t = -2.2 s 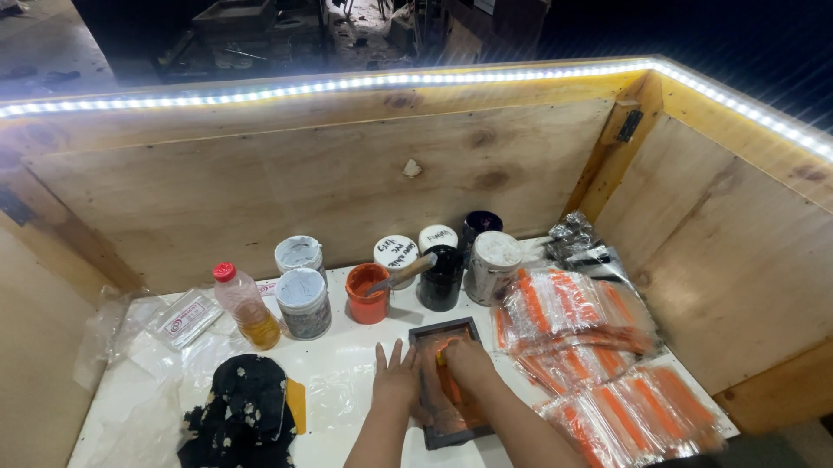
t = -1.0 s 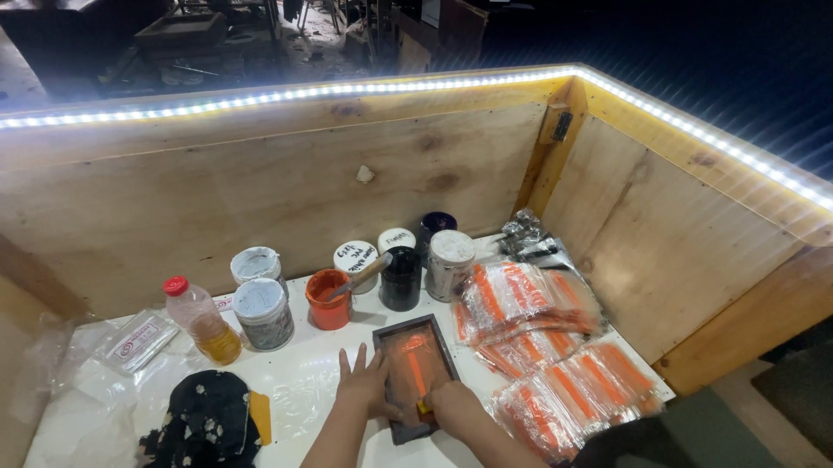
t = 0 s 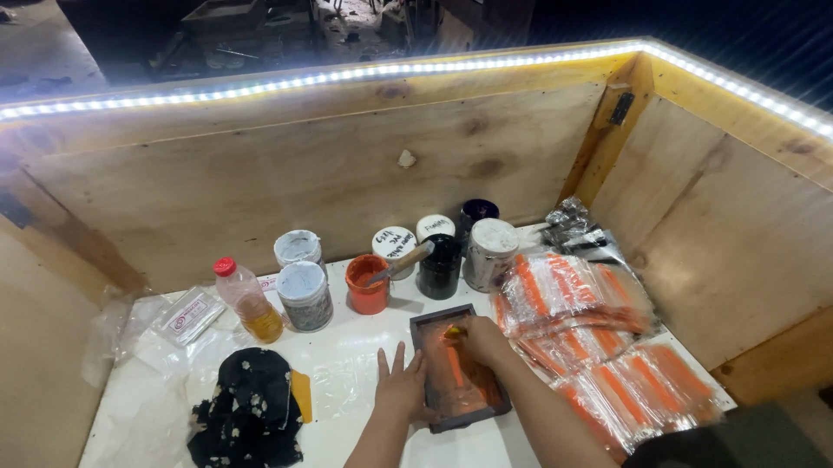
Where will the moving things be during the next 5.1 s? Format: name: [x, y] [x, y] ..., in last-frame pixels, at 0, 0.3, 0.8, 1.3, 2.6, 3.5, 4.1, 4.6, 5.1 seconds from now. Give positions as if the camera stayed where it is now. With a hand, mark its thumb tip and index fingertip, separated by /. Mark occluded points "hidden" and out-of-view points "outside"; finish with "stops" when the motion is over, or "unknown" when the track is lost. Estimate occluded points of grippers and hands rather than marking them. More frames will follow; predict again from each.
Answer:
small yellow squeegee: [453, 333] [447, 338] [447, 356] [463, 396] [444, 345] [466, 363] [446, 341] [453, 372] [460, 383]
left hand: [439, 421]/[425, 358] [439, 425]/[425, 360] [438, 426]/[424, 362] [440, 428]/[426, 363] [432, 388]/[415, 335] [441, 389]/[431, 340] [439, 411]/[426, 338] [437, 410]/[426, 340] [436, 413]/[433, 342]
right hand: [459, 339]/[451, 333] [453, 345]/[446, 339] [467, 380]/[455, 374] [482, 404]/[475, 404] [471, 371]/[453, 351] [466, 367]/[457, 367] [448, 352]/[445, 348] [456, 390]/[462, 386] [462, 388]/[455, 391]

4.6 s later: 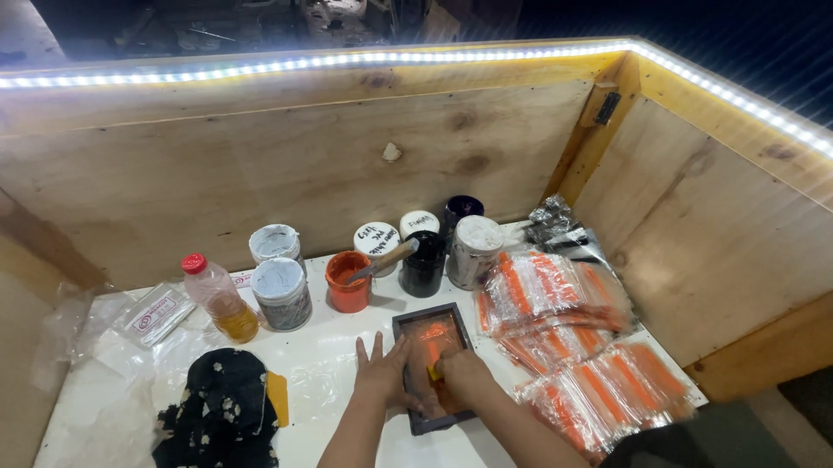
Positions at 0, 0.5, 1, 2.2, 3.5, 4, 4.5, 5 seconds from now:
small yellow squeegee: [436, 372] [443, 384] [428, 336] [436, 347] [448, 393] [454, 408] stops
left hand: [421, 414]/[409, 340] [419, 417]/[417, 343] [412, 403]/[402, 333] [418, 402]/[404, 330] [413, 414]/[406, 339] [408, 408]/[389, 371] [388, 418]/[366, 388] [384, 414]/[362, 391]
right hand: [439, 390]/[445, 386] [445, 389]/[438, 391] [448, 393]/[433, 339] [437, 351]/[430, 347] [446, 408]/[452, 402] [468, 413]/[452, 401] [482, 387]/[486, 373] [480, 386]/[483, 377]

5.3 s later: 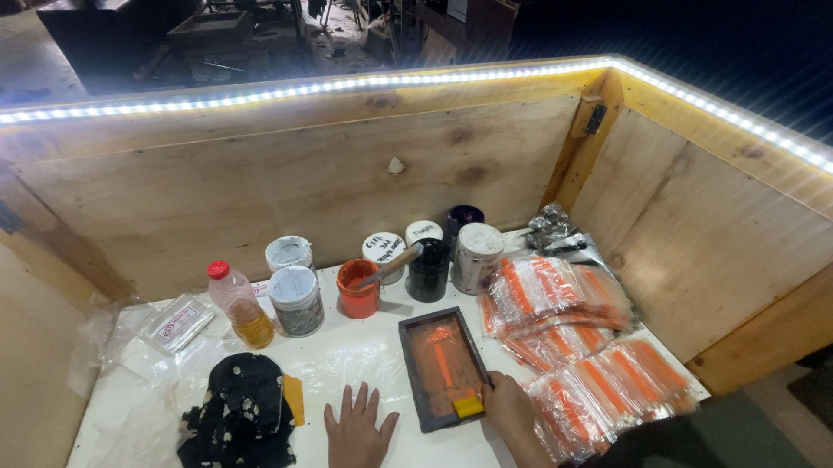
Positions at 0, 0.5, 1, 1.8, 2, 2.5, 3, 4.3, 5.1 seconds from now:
dark wooden screen-printing frame: [444, 368] [446, 365] [449, 360] [466, 339] [426, 367] [447, 363] [383, 389] [402, 383] [398, 383]
small yellow squeegee: [467, 406] [472, 401] [475, 396] [492, 375] [450, 404] [465, 402] [396, 431] [418, 425] [415, 424]
left hand: [396, 409]/[375, 390] [393, 411]/[375, 391] [393, 412]/[373, 390] [392, 415]/[376, 394] [371, 412]/[369, 397] [369, 419]/[345, 397] [352, 429]/[343, 411] [375, 425]/[361, 397] [371, 427]/[358, 398]
right hand: [488, 386]/[483, 386] [491, 384]/[488, 378] [493, 383]/[488, 380] [507, 367]/[507, 356] [470, 390]/[466, 382] [487, 391]/[487, 382] [420, 415]/[420, 407] [443, 410]/[441, 395] [440, 410]/[440, 394]

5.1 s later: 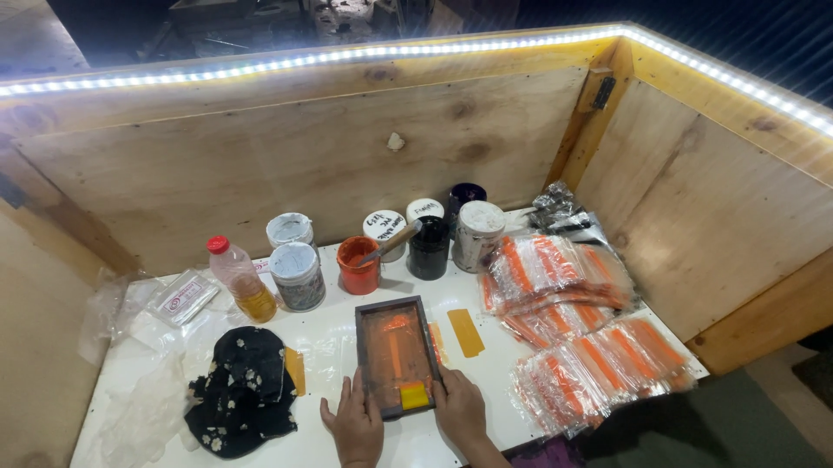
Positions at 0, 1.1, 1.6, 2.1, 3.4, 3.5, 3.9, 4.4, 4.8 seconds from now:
small yellow squeegee: [414, 395] [414, 394] [413, 396] [407, 372] [390, 326] [389, 333] [398, 351] [395, 362] [397, 338]
left hand: [370, 397]/[358, 370] [371, 398]/[367, 378] [373, 362]/[366, 347] [372, 350]/[365, 330] stops
right hand: [438, 382]/[438, 368] [436, 382]/[440, 362] [414, 406]/[417, 397] [406, 380]/[417, 376] [390, 337]/[397, 332] [405, 348]/[396, 346] [402, 355]/[411, 358] [404, 371]/[407, 374] [395, 343]/[402, 343]

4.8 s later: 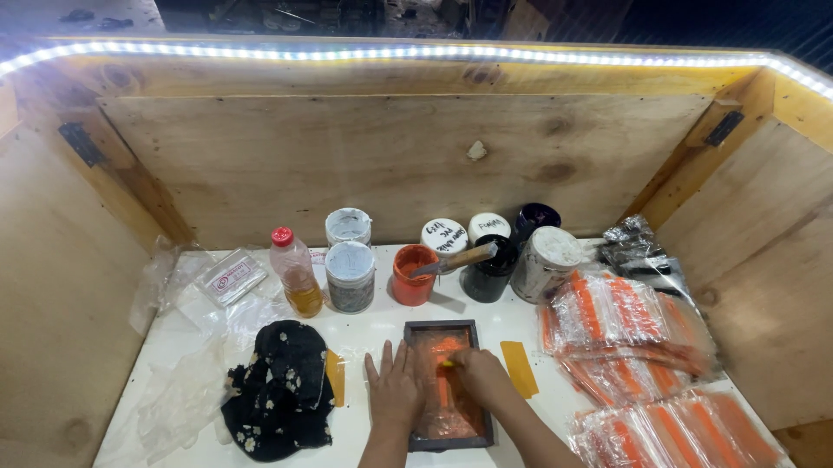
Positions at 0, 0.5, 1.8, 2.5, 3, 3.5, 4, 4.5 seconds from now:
small yellow squeegee: [446, 364] [440, 379] [441, 407] [438, 351] [437, 380] [444, 405] [438, 351] [438, 386]
right hand: [444, 370]/[451, 371] [456, 397]/[453, 396] [445, 426]/[453, 419] [449, 372]/[436, 353] [447, 401]/[447, 390] [443, 413]/[454, 418] [442, 364]/[442, 359] [449, 399]/[448, 401]

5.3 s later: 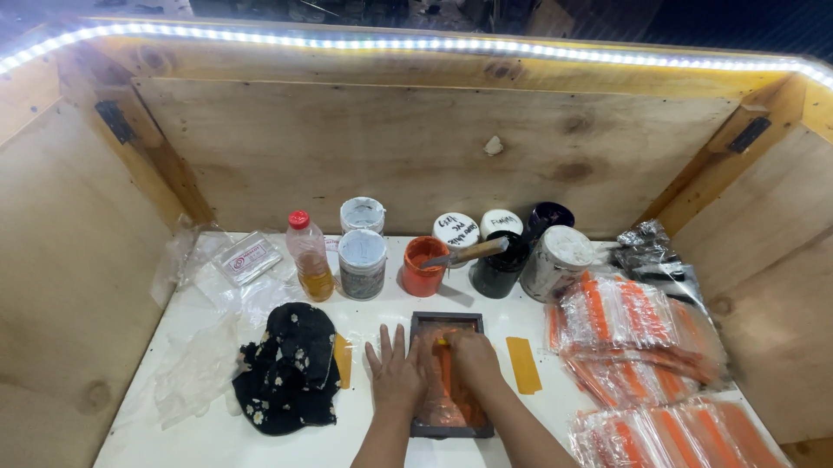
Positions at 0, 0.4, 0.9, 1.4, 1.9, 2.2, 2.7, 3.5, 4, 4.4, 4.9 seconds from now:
small yellow squeegee: [444, 341] [439, 353] [444, 395] [443, 401] [452, 369] [444, 339] [441, 359] [443, 403] [445, 401] [451, 338] [441, 359]
left hand: [419, 360]/[417, 337] [419, 364]/[418, 337] [421, 362]/[417, 335] [422, 381]/[415, 355] [418, 382]/[414, 354] [417, 383]/[414, 354] [421, 380]/[414, 353] [422, 369]/[414, 345] [427, 343]/[413, 320] [420, 343]/[414, 319] [417, 344]/[413, 319]
right hand: [452, 362]/[444, 343] [457, 365]/[446, 365] [445, 414]/[455, 413] [447, 414]/[452, 416] [461, 377]/[454, 378] [446, 348]/[439, 341] [456, 378]/[448, 373] [453, 414]/[457, 416] [447, 413]/[457, 414] [454, 348]/[446, 335] [463, 370]/[456, 375]

